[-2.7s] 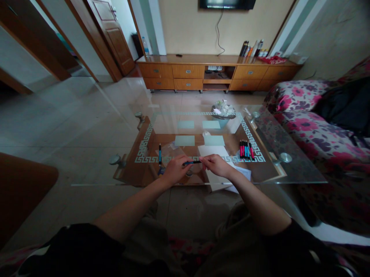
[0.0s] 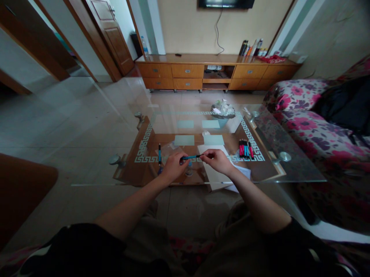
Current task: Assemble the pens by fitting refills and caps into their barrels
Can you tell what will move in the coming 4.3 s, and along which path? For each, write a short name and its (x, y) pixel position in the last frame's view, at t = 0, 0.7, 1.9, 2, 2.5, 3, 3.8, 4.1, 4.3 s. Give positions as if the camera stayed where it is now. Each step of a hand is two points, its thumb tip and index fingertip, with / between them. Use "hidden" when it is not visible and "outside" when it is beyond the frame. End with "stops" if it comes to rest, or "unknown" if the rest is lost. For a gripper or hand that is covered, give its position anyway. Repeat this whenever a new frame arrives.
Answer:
blue and black pen: (191, 158) (200, 152) (239, 149) stops
blue pen barrel with black end: (160, 154) (160, 154) (160, 154) (160, 154) (160, 154) (166, 152) (176, 149) (191, 156) (193, 159)
black pen tip section: (160, 146) (160, 146) (160, 146) (160, 146) (160, 146) (168, 146) (180, 145) (198, 154) (200, 158)
left hand: (189, 161)/(189, 159) (194, 165)/(197, 163) (196, 176)/(198, 176) (196, 176)/(197, 176) (195, 176)/(196, 177) (169, 152)/(167, 151) (174, 154)/(174, 153) (186, 161)/(190, 159) (190, 163)/(194, 161)

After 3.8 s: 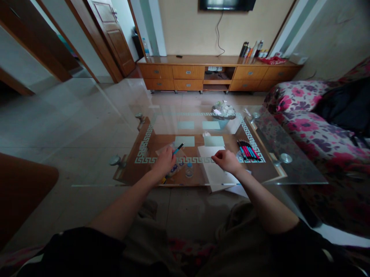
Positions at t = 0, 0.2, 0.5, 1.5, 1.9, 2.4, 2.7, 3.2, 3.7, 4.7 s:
blue pen barrel with black end: (176, 151) (191, 158) (193, 161) (195, 159) (194, 159) (194, 159) (194, 158) (194, 158) (192, 160) (190, 164)
black pen tip section: (180, 146) (198, 156) (200, 160) (206, 156) (206, 157) (204, 157) (203, 157) (203, 158) (200, 159) (197, 163)
left hand: (174, 156)/(174, 154) (186, 163)/(190, 160) (190, 165)/(194, 162) (191, 162)/(189, 164) (193, 164)/(193, 158) (191, 162)/(194, 158) (191, 161)/(194, 158) (190, 161)/(193, 158) (189, 161)/(191, 161) (191, 167)/(194, 164)
right hand: (212, 157)/(215, 160) (203, 162)/(203, 157) (201, 161)/(201, 161) (207, 150)/(207, 160) (207, 150)/(209, 162) (204, 152)/(205, 162) (204, 152)/(205, 162) (204, 153)/(205, 161) (202, 161)/(201, 160) (199, 161)/(202, 168)

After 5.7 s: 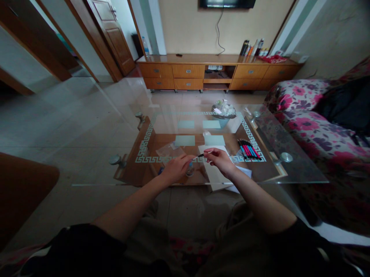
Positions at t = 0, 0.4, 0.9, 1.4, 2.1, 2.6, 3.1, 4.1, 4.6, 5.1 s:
black pen tip section: (201, 155) (206, 150) (222, 147) (223, 151) hidden hidden (222, 155) stops
white pen refill: (195, 158) (197, 156) (196, 156) (196, 156) (197, 157) (198, 155) (200, 155) (213, 156) hidden hidden
right hand: (204, 154)/(205, 152) (210, 148)/(211, 148) (220, 150)/(220, 145) (223, 155)/(222, 153) (204, 159)/(202, 155) (207, 152)/(208, 152) (200, 158)/(200, 158) (214, 158)/(214, 159) (216, 154)/(215, 155) (216, 155)/(216, 155)

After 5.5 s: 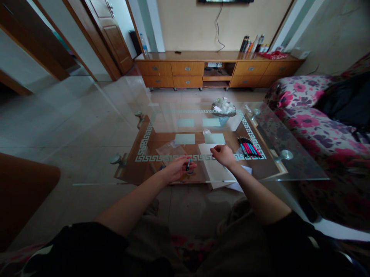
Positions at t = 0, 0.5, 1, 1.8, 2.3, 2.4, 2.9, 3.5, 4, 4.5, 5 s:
blue pen barrel with black end: (188, 165) (190, 160) (190, 160) (193, 163) (188, 161) (188, 162) (192, 154) (190, 156) (189, 156) (189, 160) (189, 160)
left hand: (190, 161)/(191, 157) (191, 155)/(189, 153) (192, 156)/(191, 153) (198, 166)/(198, 160) (190, 156)/(189, 154) (191, 156)/(191, 154) (194, 152)/(195, 147) (192, 152)/(189, 149) (192, 156)/(192, 153) (181, 147)/(182, 146) (179, 150)/(179, 152)
right hand: (211, 149)/(212, 154) (192, 165)/(195, 172) (194, 163)/(197, 169) (197, 158)/(199, 162) (206, 153)/(207, 154) (208, 153)/(208, 153) (210, 157)/(206, 156) (208, 157)/(205, 156) (207, 157)/(204, 156) (228, 141)/(225, 140) (223, 148)/(221, 147)

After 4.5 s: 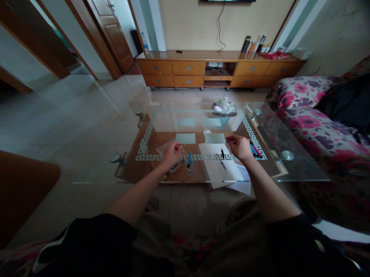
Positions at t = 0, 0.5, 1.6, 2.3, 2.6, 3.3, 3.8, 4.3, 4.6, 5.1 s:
blue pen barrel with black end: (190, 159) (190, 159) (192, 146) (191, 148) (189, 146) (197, 155) (198, 156) (192, 153) stops
left hand: (182, 147)/(182, 146) (179, 149)/(180, 152) (192, 147)/(194, 149) (192, 150)/(192, 148) (191, 148)/(190, 147) (198, 160)/(197, 158) (198, 162)/(198, 158) (196, 158)/(195, 156) stops
right hand: (229, 141)/(225, 140) (224, 148)/(222, 147) (207, 157)/(204, 156) (206, 156)/(206, 156) (206, 157)/(206, 157) (203, 150)/(203, 148) (202, 152)/(201, 150) (213, 143)/(212, 142) (218, 152)/(216, 149) (212, 158)/(215, 158)

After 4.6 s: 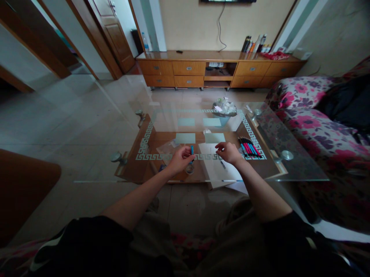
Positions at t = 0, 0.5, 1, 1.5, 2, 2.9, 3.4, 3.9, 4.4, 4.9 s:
blue pen barrel with black end: (192, 152) (194, 152) (195, 152) (194, 152) (195, 153) (198, 156) stops
white pen refill: hidden hidden hidden (213, 150) (213, 143) (208, 145) (205, 149) (204, 149) (204, 151) (203, 152)
left hand: (195, 156)/(193, 153) (197, 157)/(194, 154) (197, 157)/(194, 155) (198, 158)/(195, 155) (198, 159)/(195, 156) (200, 162)/(200, 156) stops
right hand: (218, 152)/(216, 148) (212, 157)/(215, 157) (212, 160)/(216, 157) (211, 154)/(214, 155) (209, 147)/(210, 145) (209, 142)/(211, 142) (205, 147)/(205, 145) (205, 146)/(205, 149) (204, 150)/(203, 152) (203, 151)/(202, 154)

